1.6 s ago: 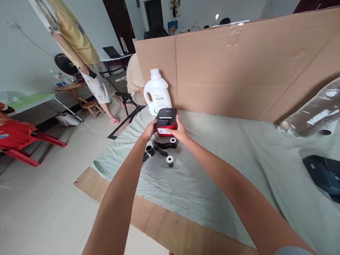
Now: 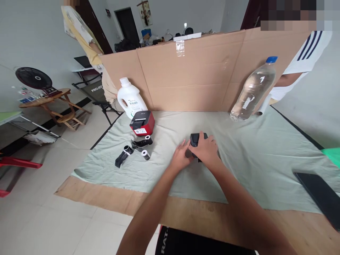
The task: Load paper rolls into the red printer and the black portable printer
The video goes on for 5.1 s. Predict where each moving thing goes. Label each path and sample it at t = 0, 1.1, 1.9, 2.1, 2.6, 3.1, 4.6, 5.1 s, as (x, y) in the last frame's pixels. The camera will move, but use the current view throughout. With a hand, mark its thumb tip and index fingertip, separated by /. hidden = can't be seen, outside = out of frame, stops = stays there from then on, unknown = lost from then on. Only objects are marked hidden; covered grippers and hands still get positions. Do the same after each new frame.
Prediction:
black portable printer: (198, 145) (202, 152) (203, 152) (203, 152) (203, 152) (201, 148) (211, 140) hidden
black paper roll with white core: hidden hidden hidden hidden hidden (204, 146) (150, 143) (151, 144)
left hand: (193, 158)/(192, 140) (200, 164)/(197, 146) (199, 165)/(197, 147) (199, 164)/(197, 146) (199, 163)/(197, 145) (198, 163)/(196, 145) (198, 160)/(197, 146) unknown
right hand: (191, 144)/(202, 133) (193, 151)/(202, 141) (213, 132)/(206, 131) (211, 133)/(205, 132) (214, 146)/(209, 136) (207, 134)/(207, 134) (148, 143)/(146, 141) (150, 140)/(144, 139)

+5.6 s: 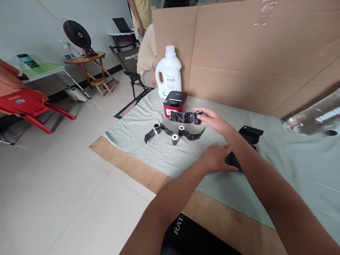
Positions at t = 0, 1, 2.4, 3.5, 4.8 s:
red printer with black lid: (175, 103) (175, 103) (175, 103) (175, 103) (189, 100)
black portable printer: hidden (249, 155) (246, 159) (316, 166) (322, 169)
black paper roll with white core: (197, 118) (242, 149) hidden hidden hidden
right hand: (196, 118)/(192, 112) (245, 146)/(237, 141) (242, 152)/(246, 148) (305, 162)/(330, 158) (190, 109)/(202, 92)

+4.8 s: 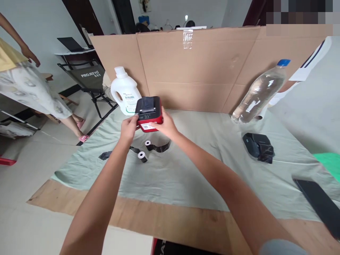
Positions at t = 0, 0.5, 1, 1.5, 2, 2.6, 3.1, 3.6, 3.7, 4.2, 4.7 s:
red printer with black lid: (149, 114) (213, 149) (214, 152) (214, 151) (214, 151) (210, 147) (211, 149) (210, 150) (208, 150) (207, 148) (209, 146)
black paper roll with white core: (149, 145) (149, 145) (149, 145) (149, 145) (149, 145) (149, 145) (149, 145) (149, 145) (149, 145) (153, 143) (160, 138)
black paper roll with white core: hidden hidden hidden hidden hidden (208, 151) (208, 147) (139, 164) (126, 169) stops
left hand: (139, 114)/(141, 119) (198, 155)/(195, 147) (199, 159)/(199, 152) (200, 158)/(202, 158) (202, 165)/(206, 154) (200, 167)/(210, 161) (201, 167)/(205, 154) (202, 167)/(198, 149) (203, 167)/(199, 148) (205, 167)/(201, 147) (203, 166)/(197, 146)
right hand: (149, 124)/(157, 105) (211, 164)/(225, 144) (211, 167)/(228, 146) (223, 167)/(233, 147) (229, 161)/(232, 142) (211, 146)/(206, 147) (209, 148)/(208, 150) (139, 167)/(136, 161) (126, 171)/(123, 167) (136, 150)/(137, 147) (160, 137)/(163, 134)

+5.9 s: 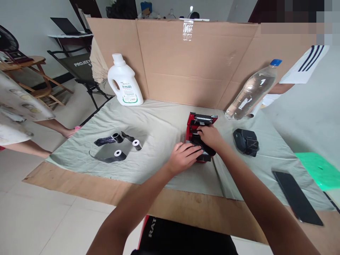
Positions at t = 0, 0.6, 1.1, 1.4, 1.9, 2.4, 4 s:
left hand: (196, 156)/(203, 152) (195, 156)/(204, 153) (192, 158)/(203, 156) (194, 156)/(203, 154) (195, 158)/(203, 157) (196, 157)/(205, 155) (190, 139)/(187, 133)
right hand: (199, 131)/(197, 131) (208, 131)/(207, 134) (215, 131)/(214, 131) (213, 136)/(212, 131) (213, 137)/(211, 130) (216, 127)/(212, 124) (211, 141)/(211, 133)

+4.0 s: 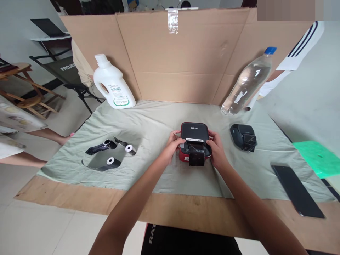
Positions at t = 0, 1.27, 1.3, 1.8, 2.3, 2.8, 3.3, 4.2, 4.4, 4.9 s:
red printer with black lid: (194, 142) (156, 120) (152, 118) (125, 118) stops
black portable printer: (243, 137) (243, 137) (243, 137) (243, 137) (243, 137) (202, 140) (195, 148) (195, 152) (196, 153) (196, 149)
left hand: (184, 140)/(181, 133) (141, 119)/(147, 120) (137, 117)/(142, 118) (114, 117)/(117, 117) (106, 114)/(106, 111) (182, 145)/(185, 138) (183, 154)/(188, 143) (176, 157)/(188, 146) (178, 154)/(188, 146) (189, 154)/(188, 144)
right hand: (207, 140)/(206, 131) (155, 134)/(162, 113) (150, 131)/(158, 110) (123, 127)/(136, 111) (216, 127)/(230, 117) (200, 145)/(212, 133) (186, 153)/(205, 142) (205, 145)/(206, 135) (206, 145)/(206, 136) (208, 141)/(204, 134)

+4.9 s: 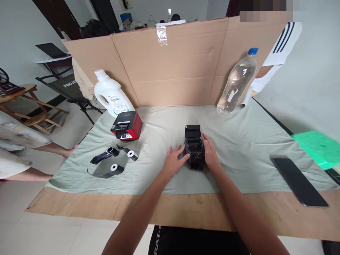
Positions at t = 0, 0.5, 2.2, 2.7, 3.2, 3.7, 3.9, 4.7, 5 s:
black paper roll with white core: (194, 145) (196, 144) (140, 143) stops
black paper roll with white core: (132, 155) (132, 155) (184, 152) (194, 144) (195, 144) hidden hidden hidden hidden
left hand: (189, 154)/(187, 145) (190, 154)/(187, 145) (186, 154)/(183, 142) (196, 163)/(200, 160) (195, 159)/(198, 156) (194, 167)/(196, 165) stops
right hand: (205, 140)/(201, 134) (196, 147)/(194, 143) (183, 149)/(177, 142) (196, 142)/(192, 140) (195, 139)/(193, 137) (200, 148)/(198, 150) (196, 143)/(195, 137) (194, 146)/(193, 137) (195, 148)/(193, 138)

